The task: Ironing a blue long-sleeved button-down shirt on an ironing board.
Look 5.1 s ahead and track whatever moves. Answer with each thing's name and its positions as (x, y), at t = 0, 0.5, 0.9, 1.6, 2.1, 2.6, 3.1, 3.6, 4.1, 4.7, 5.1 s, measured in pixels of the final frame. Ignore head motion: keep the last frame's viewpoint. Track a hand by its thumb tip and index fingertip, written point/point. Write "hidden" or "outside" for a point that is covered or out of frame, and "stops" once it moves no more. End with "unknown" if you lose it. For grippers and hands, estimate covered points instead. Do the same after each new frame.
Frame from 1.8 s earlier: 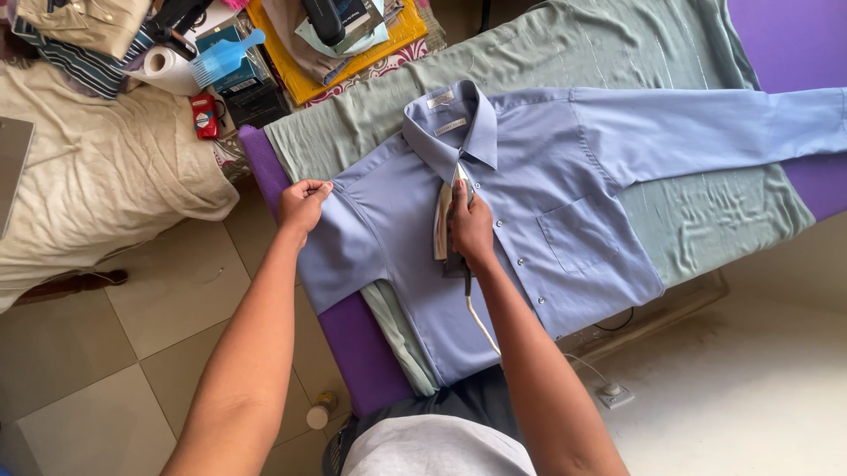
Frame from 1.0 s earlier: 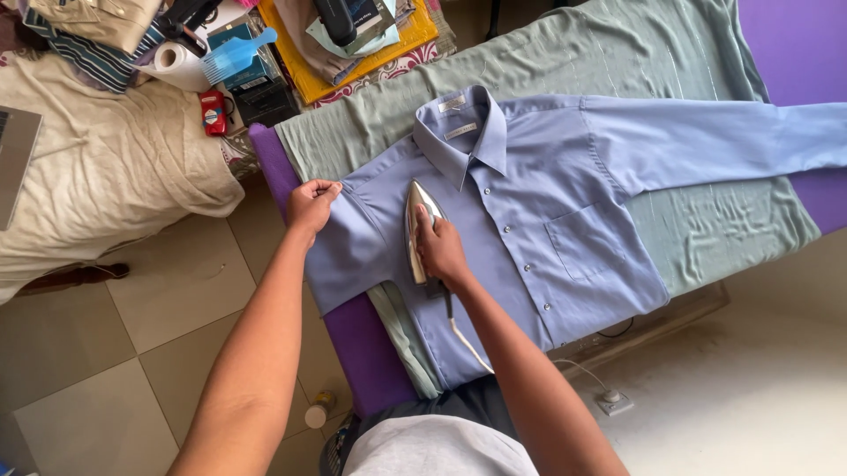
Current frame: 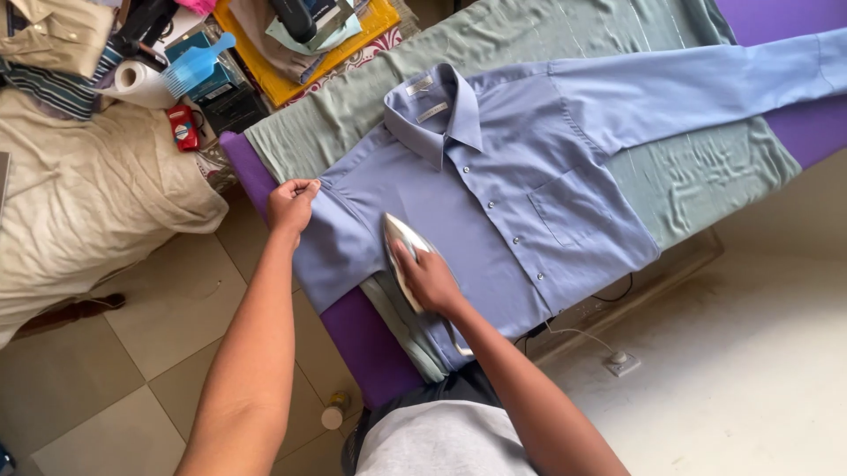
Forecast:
silver and gray clothes iron: (412, 260) (466, 305) (486, 280) (585, 256) (549, 166) (612, 246) (646, 201) (620, 211) (562, 200) (556, 193) (532, 115)
blue long-sleeved button-down shirt: (496, 218) (494, 217) (500, 214) (500, 214) (500, 214) (500, 214) (500, 214) (511, 207) stops
left hand: (318, 182)/(316, 185) (316, 180)/(315, 183) (333, 181)/(305, 173) (490, 250)/(462, 212) (501, 212)/(481, 185) (567, 78)/(559, 45) (590, 54)/(576, 53) (600, 38)/(591, 36) (453, 156)/(443, 133) (484, 194)/(449, 165) (483, 194)/(452, 164)
right hand: (397, 243)/(408, 276) (468, 303)/(472, 312) (485, 273)/(493, 286) (585, 251)/(606, 253) (538, 161)/(555, 162) (600, 256)/(619, 252) (636, 200)/(655, 209) (609, 219)/(624, 207) (544, 202)/(557, 200) (548, 193)/(566, 193) (519, 96)/(540, 96)

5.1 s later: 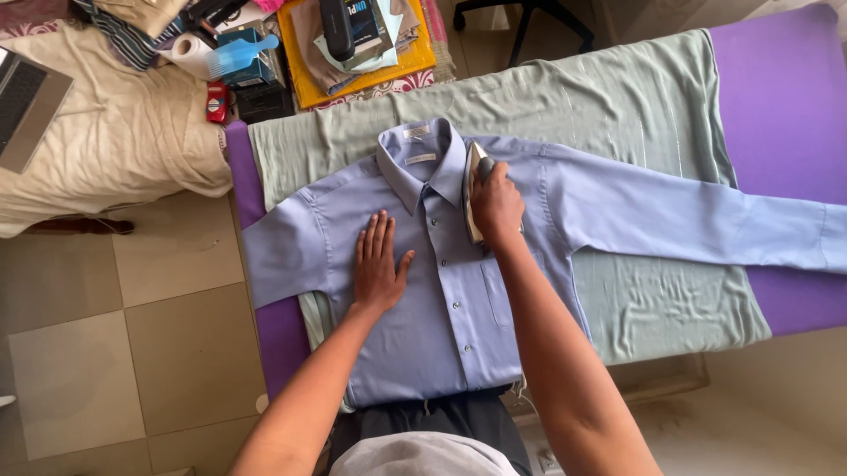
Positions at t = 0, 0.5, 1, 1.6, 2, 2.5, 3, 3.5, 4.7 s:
silver and gray clothes iron: (484, 190) (484, 258) (537, 317) (537, 315) (534, 271) (487, 251) (479, 255) (494, 192) (519, 215)
left hand: (411, 252)/(388, 216) (466, 143)/(439, 163) (456, 118)/(443, 104) (541, 137)/(532, 133) (503, 147)/(492, 132) (474, 131)/(466, 120) (429, 133)/(426, 125) stops
right hand: (475, 170)/(498, 175) (477, 244)/(496, 256) (531, 317)/(549, 333) (526, 316)/(543, 330) (522, 282)/(542, 278) (464, 243)/(482, 243) (459, 257)/(477, 257) (478, 178)/(498, 189) (518, 204)/(536, 222)

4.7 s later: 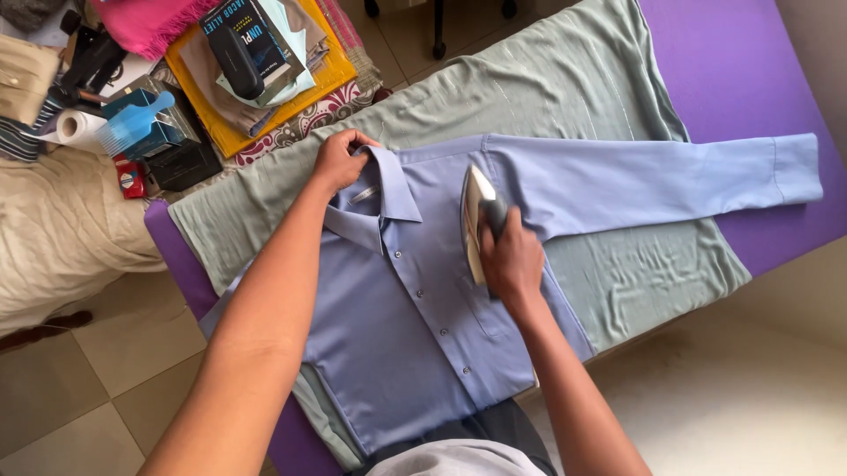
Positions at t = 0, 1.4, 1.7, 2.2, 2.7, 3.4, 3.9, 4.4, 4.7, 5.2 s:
silver and gray clothes iron: (487, 226) (484, 282) (511, 281) (491, 277) (555, 304) (473, 271) (474, 289) (566, 316) (551, 292) (538, 320)
blue long-sleeved button-down shirt: (422, 294) (420, 288) (422, 285) (432, 288) (431, 285) (434, 280) (437, 282) (442, 293) stops
left hand: (374, 152)/(375, 147) (371, 147)/(374, 140) (372, 146)/(375, 139) (462, 138)/(457, 107) (499, 124)/(490, 119) (507, 121)/(500, 116) (512, 116)/(505, 113) (499, 127)/(500, 103) (492, 250)/(473, 208) (421, 242)/(410, 214)
right hand: (483, 217)/(506, 228) (478, 287)/(500, 284) (503, 276)/(525, 286) (476, 280)/(496, 279) (543, 303)/(566, 313) (449, 275)/(467, 254) (450, 301)/(467, 272) (558, 313)/(578, 328) (542, 289)/(564, 298) (522, 318)/(545, 324)

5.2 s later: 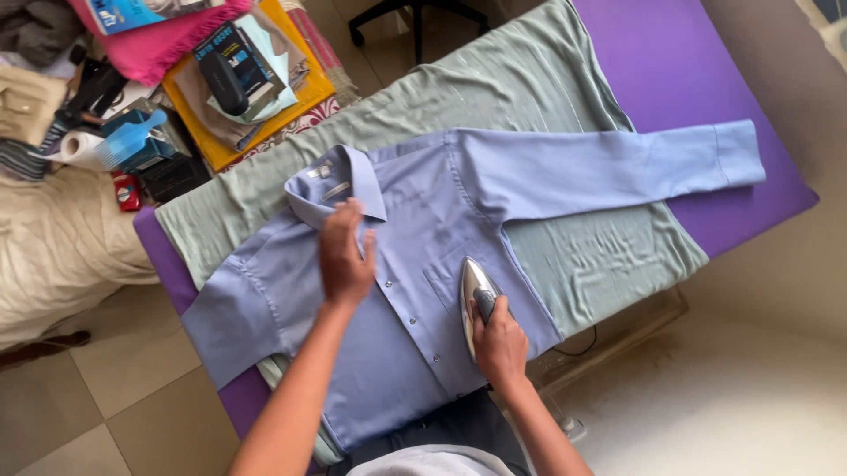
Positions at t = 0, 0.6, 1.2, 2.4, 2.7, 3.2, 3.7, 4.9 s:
silver and gray clothes iron: (483, 305) (412, 248) (425, 267) (436, 204) (421, 176) (418, 162) (440, 157) (434, 266)
left hand: (371, 231)/(358, 205) (269, 213)/(269, 216) (269, 212)/(270, 214) (356, 144)/(357, 157) (357, 145)/(354, 152) (352, 142)/(349, 146) (349, 142)/(345, 147) (356, 141)/(345, 149)
right hand: (467, 303)/(491, 309) (402, 244)/(423, 243) (417, 264)/(441, 261) (424, 194)/(449, 201) (413, 163)/(434, 165) (402, 148)/(424, 154) (433, 142)/(456, 148) (431, 264)/(454, 268)

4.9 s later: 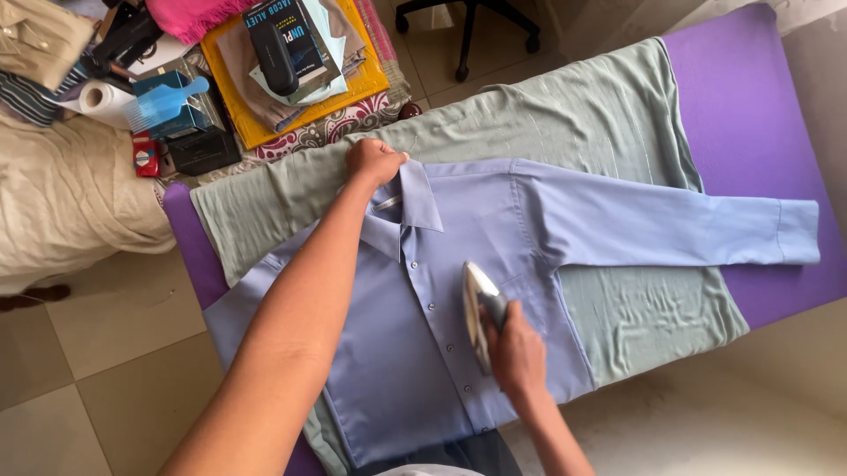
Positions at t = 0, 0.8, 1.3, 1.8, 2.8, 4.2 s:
silver and gray clothes iron: (486, 313) (503, 329) (508, 244) (523, 340) (364, 424) (356, 322)
blue long-sleeved button-down shirt: (433, 304) (434, 300) (430, 305) (434, 320) (415, 345) (407, 339)
left hand: (407, 157)/(394, 163) (408, 151)/(394, 156) (402, 154)/(387, 160) (396, 178)/(386, 174) (242, 311)/(239, 311) (292, 233)/(300, 215)
right hand: (484, 312)/(506, 318) (500, 329)/(521, 335) (495, 252)/(522, 237) (519, 344)/(539, 345) (352, 423)/(378, 427) (342, 306)/(370, 314)

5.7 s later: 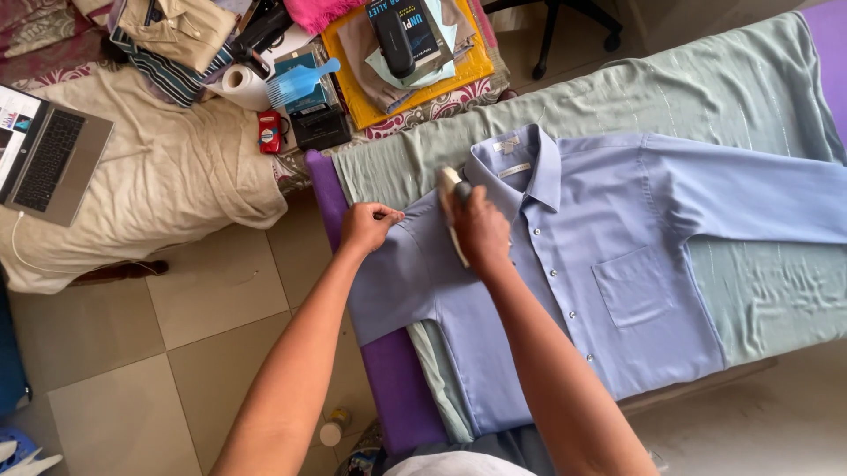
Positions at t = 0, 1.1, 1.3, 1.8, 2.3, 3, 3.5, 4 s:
silver and gray clothes iron: (459, 214) (520, 282) (504, 251) (533, 313) (502, 317) (544, 308) (523, 266) (511, 208)
blue long-sleeved button-down shirt: (555, 272) (573, 307) (575, 310) (576, 313) (576, 312) (589, 298) (579, 290) (588, 284)
left hand: (402, 215)/(396, 216) (394, 209)/(393, 209) (394, 209)/(394, 209) (392, 210)/(391, 210) (407, 201)/(390, 207) (492, 135)/(485, 127) (421, 192)/(414, 191) (422, 182)/(417, 185)
right hand: (452, 197)/(476, 201) (515, 266)/(533, 279) (496, 222)/(514, 233) (528, 297)/(544, 313) (497, 299)/(493, 326) (540, 296)/(533, 310) (507, 251)/(507, 270) (494, 176)/(498, 202)

